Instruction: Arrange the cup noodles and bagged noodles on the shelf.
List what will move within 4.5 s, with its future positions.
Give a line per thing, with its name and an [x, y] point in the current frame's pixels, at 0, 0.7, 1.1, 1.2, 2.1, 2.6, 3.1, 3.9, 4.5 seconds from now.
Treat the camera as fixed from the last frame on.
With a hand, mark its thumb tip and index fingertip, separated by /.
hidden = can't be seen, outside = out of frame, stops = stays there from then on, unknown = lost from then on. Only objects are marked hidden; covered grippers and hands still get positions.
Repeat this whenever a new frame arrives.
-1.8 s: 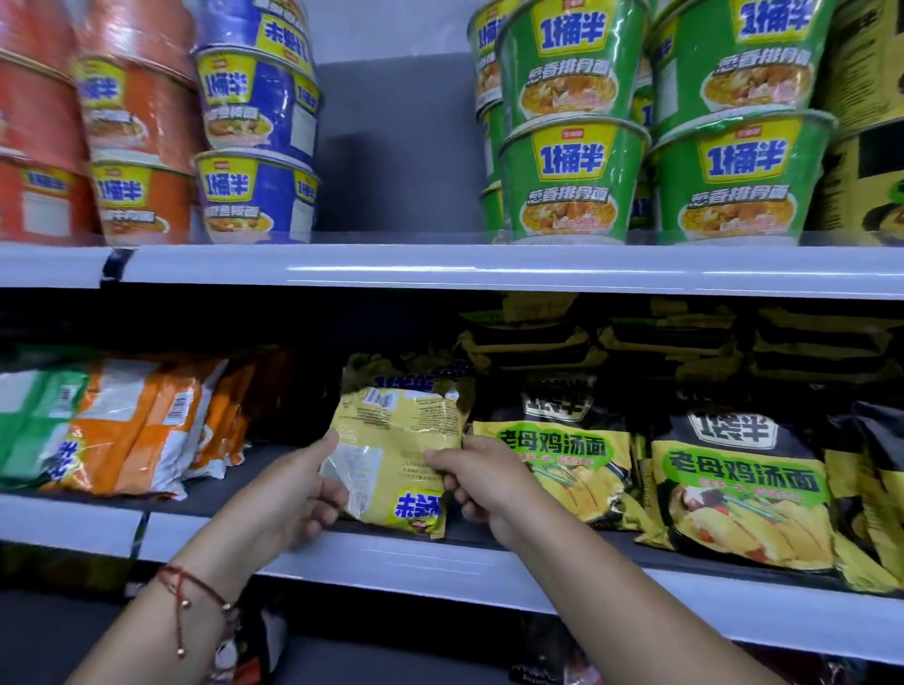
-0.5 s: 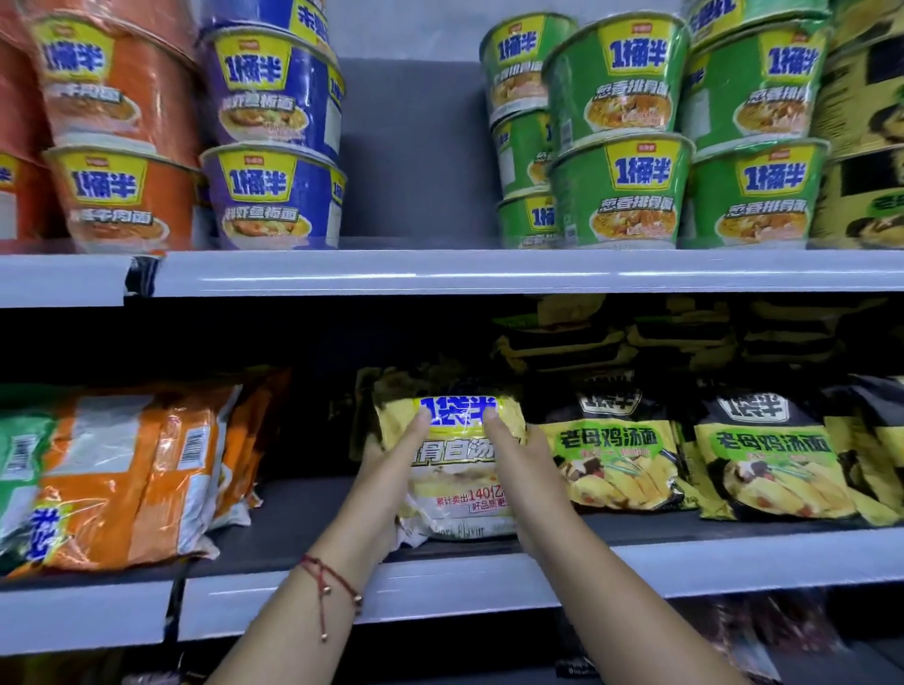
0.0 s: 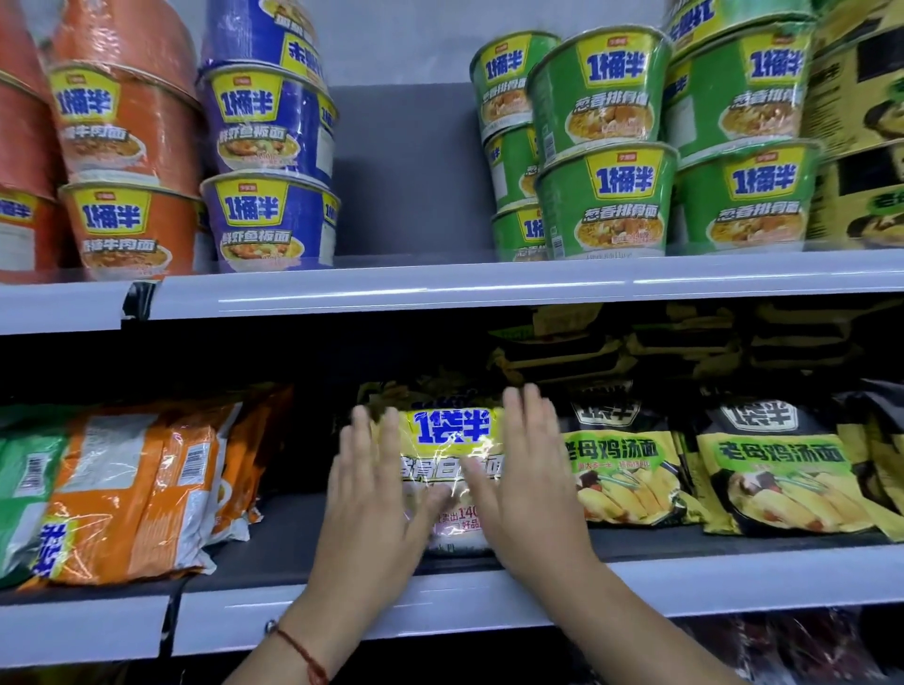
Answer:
orange noodle bag: [130, 491] [130, 491] [130, 491] [130, 491] [137, 490] [17, 536] [124, 490] [166, 491] [151, 490]
left hand: [448, 486]/[384, 409] [452, 538]/[401, 418] [428, 534]/[384, 418] [328, 502]/[294, 425] [17, 512]/[51, 491] outside/[36, 507] [81, 503]/[100, 474] [136, 542]/[142, 439] [119, 535]/[80, 419]
right hand: [464, 451]/[506, 386] [474, 507]/[494, 406] [461, 498]/[492, 395] [441, 504]/[459, 423] [135, 501]/[198, 475] [64, 569]/[20, 538] [125, 480]/[208, 425] [179, 480]/[238, 449] [222, 418]/[265, 428]

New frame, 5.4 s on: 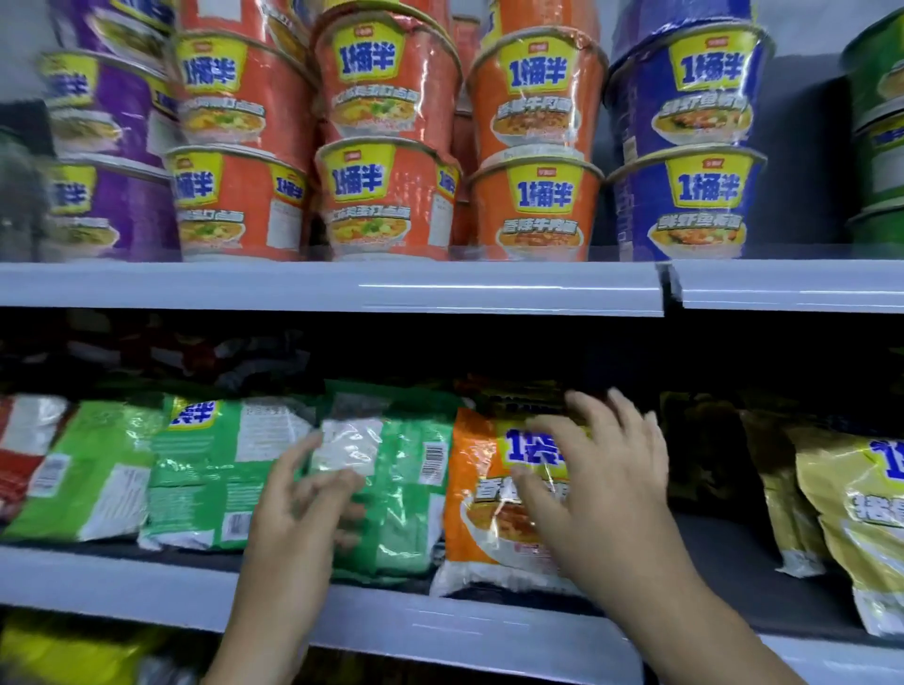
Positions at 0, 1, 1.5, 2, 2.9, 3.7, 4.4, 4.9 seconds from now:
green noodle bag: [384, 483] [356, 466] [289, 463] [288, 489] [358, 483] stops
left hand: [351, 470]/[331, 422] [374, 521]/[354, 459] [137, 453]/[294, 443] [271, 480]/[275, 439] [388, 543]/[378, 441] [382, 528]/[385, 431] [362, 517]/[359, 429] [358, 530]/[342, 432]
right hand: [513, 463]/[517, 426] [388, 473]/[432, 456] [319, 539]/[301, 519] [278, 587]/[293, 541] [378, 457]/[462, 419] [361, 445]/[438, 402] [364, 444]/[437, 407] [362, 461]/[400, 412]

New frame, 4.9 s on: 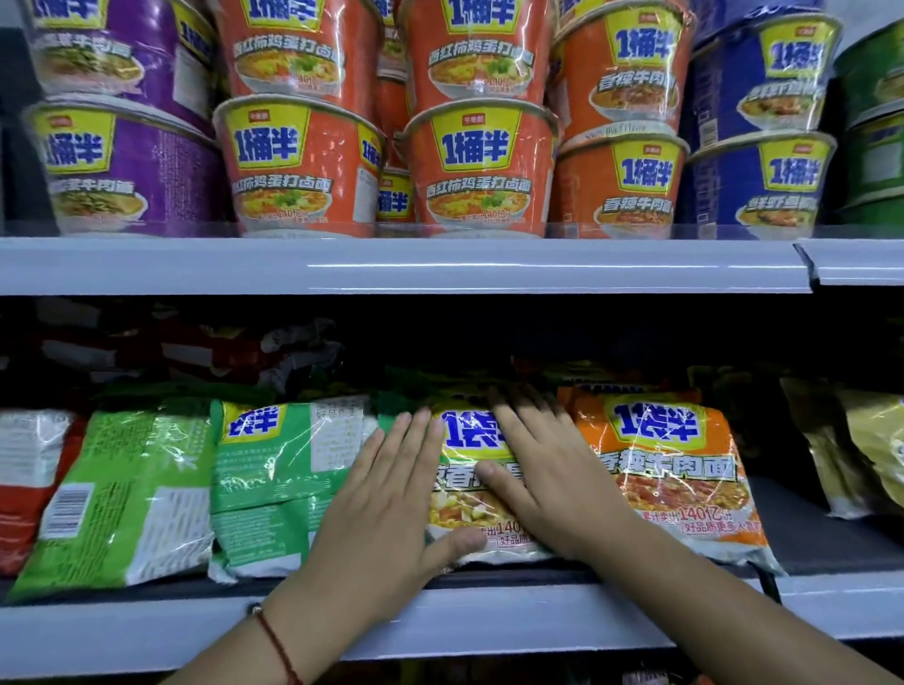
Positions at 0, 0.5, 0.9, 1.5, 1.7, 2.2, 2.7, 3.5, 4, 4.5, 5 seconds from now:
green noodle bag: [466, 477] [496, 480] stops
green noodle bag: [287, 484] [287, 484] [307, 484] [171, 480] [220, 457] [259, 466] [281, 485] [324, 483] [330, 477] stops
lime green noodle bag: [124, 494] [124, 494] [124, 494] [124, 494] [124, 494] [124, 494] [124, 494] [124, 494] [124, 494] [139, 489] [81, 460]
left hand: [483, 527]/[431, 426] [285, 453]/[249, 409] [260, 463]/[230, 466] [187, 451]/[217, 435] [198, 482]/[242, 439] [216, 489]/[198, 394] [268, 487]/[228, 402] [293, 544]/[274, 453] [136, 454]/[110, 369] [74, 500]/[46, 472] outside
right hand: [480, 454]/[490, 400] [374, 522]/[360, 478] [342, 508]/[363, 442] [74, 594]/[235, 418] [200, 542]/[236, 442] [344, 465]/[351, 461] [293, 507]/[393, 399] [295, 546]/[398, 445] [225, 508]/[303, 398] [92, 544]/[127, 506] [1, 524]/[75, 494]

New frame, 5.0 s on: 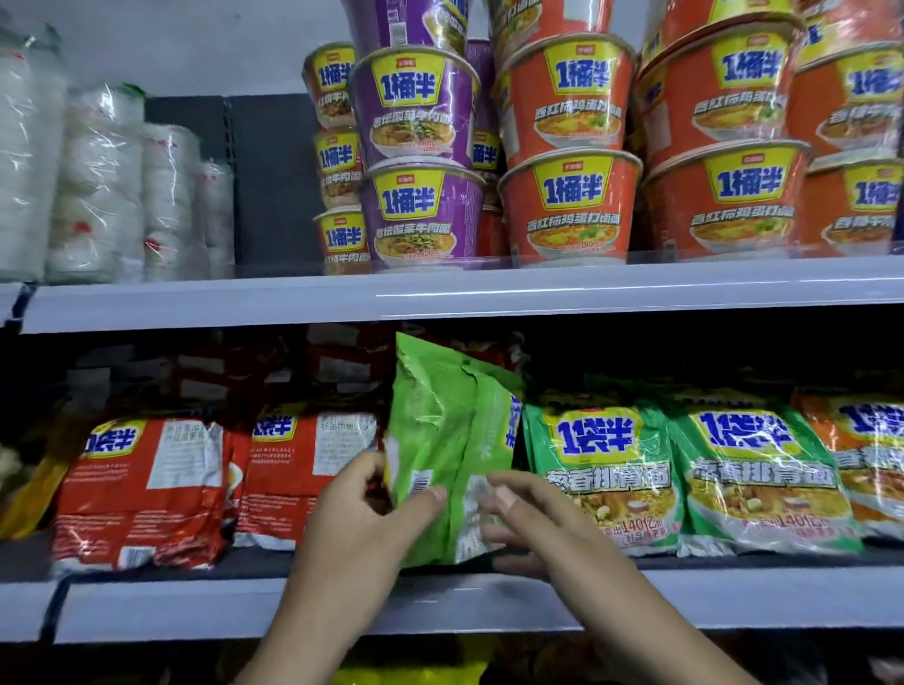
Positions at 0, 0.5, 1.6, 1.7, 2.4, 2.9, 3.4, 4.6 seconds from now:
lime green noodle bag: [452, 452] [507, 467] [437, 468] [441, 470] [452, 482] [468, 481] stops
red noodle bag: [304, 473] [304, 473] [304, 473] [304, 473] [304, 473] [304, 473] [306, 467] [273, 440]
left hand: [449, 484]/[420, 484] [467, 548]/[460, 491] [461, 523]/[418, 449] [461, 524]/[409, 455] [435, 449]/[396, 392] [217, 476]/[218, 441] [178, 535]/[185, 498] [196, 486]/[210, 464]
right hand: [499, 494]/[477, 478] [500, 449]/[488, 428] [437, 491]/[477, 407] [439, 491]/[484, 406] [452, 454]/[498, 401] [297, 434]/[295, 391] [270, 438]/[294, 399] [271, 474]/[295, 441]

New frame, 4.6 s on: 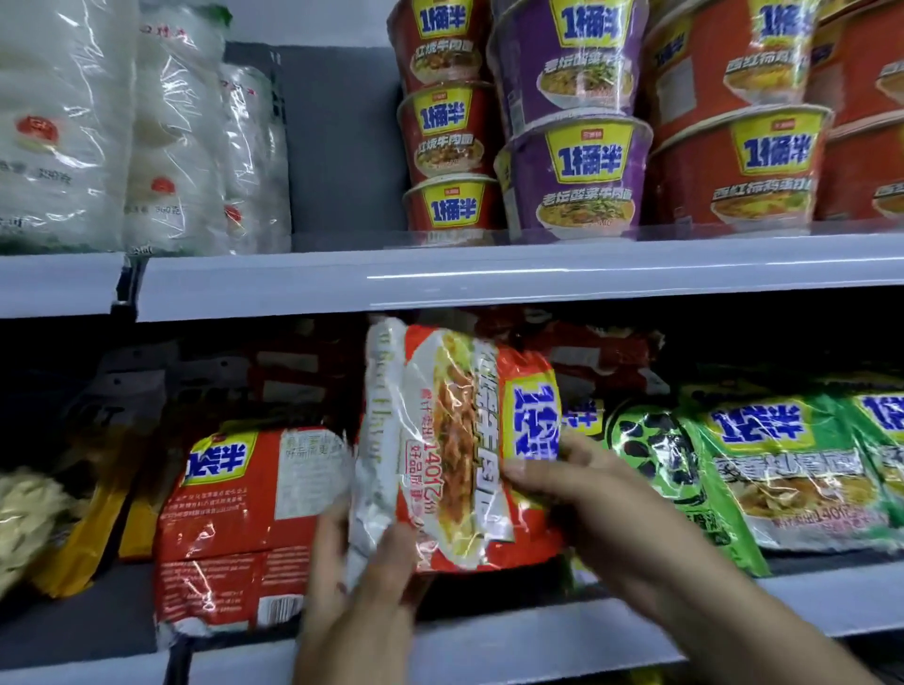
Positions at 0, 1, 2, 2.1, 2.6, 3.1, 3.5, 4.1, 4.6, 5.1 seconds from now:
red noodle bag: [459, 449] [463, 493] [446, 492] [463, 491] [463, 491] [463, 491] [463, 491] [463, 491] [463, 491] hidden
red noodle bag: [251, 525] [251, 525] [251, 525] [260, 518] [169, 510] [265, 490] [248, 515] [246, 515] [264, 507] hidden
left hand: [396, 514]/[398, 484] [483, 552]/[405, 449] [361, 537]/[292, 442] [356, 538]/[284, 480] [85, 530]/[87, 551] [110, 505]/[165, 491] [229, 578]/[192, 467] [224, 483]/[184, 417] [267, 477]/[196, 419] outside
right hand: [490, 492]/[486, 448] [485, 572]/[488, 420] [461, 551]/[484, 419] [452, 551]/[480, 412] [271, 648]/[259, 567] [308, 495]/[368, 405] [279, 523]/[341, 431] [273, 468]/[339, 408] [239, 487]/[302, 382] [622, 22]/[603, 81]

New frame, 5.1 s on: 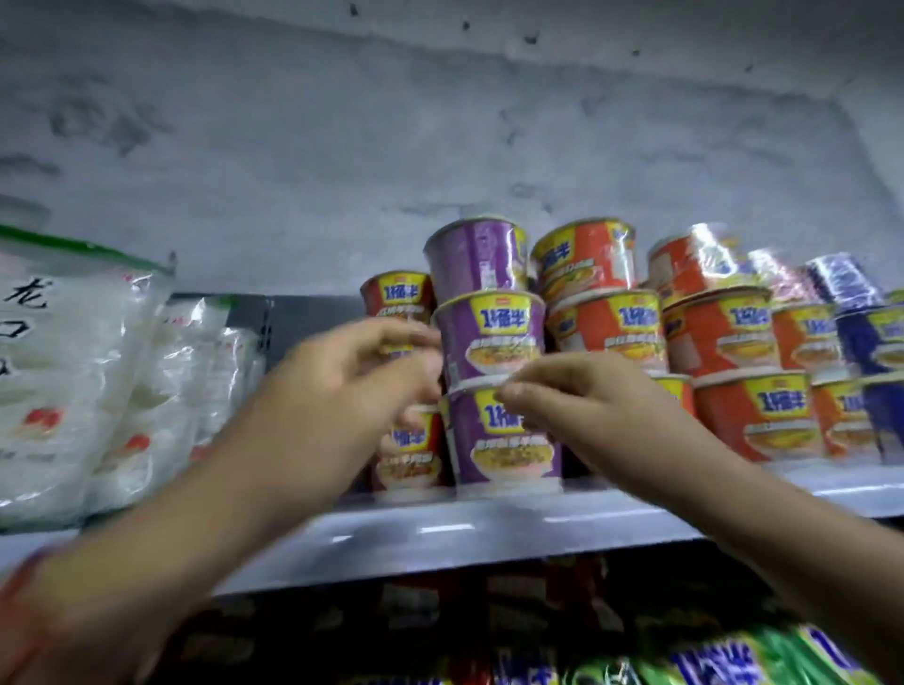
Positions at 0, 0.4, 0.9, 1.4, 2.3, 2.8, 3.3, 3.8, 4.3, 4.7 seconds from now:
left hand: [469, 368]/[463, 354] [508, 210]/[474, 196] [514, 250]/[461, 230] [492, 238]/[454, 235] [510, 304]/[458, 298] [518, 302]/[451, 288] [504, 297]/[439, 286] [504, 274]/[440, 241] [603, 216]/[577, 216] [650, 224]/[604, 232]
right hand: [494, 383]/[491, 408] [483, 273]/[524, 264] [459, 333]/[547, 294] [468, 339]/[530, 311] [487, 359]/[510, 334] [493, 446]/[523, 351] [446, 272]/[486, 279] [567, 214]/[590, 205] [629, 347]/[642, 303] [620, 351]/[663, 287]

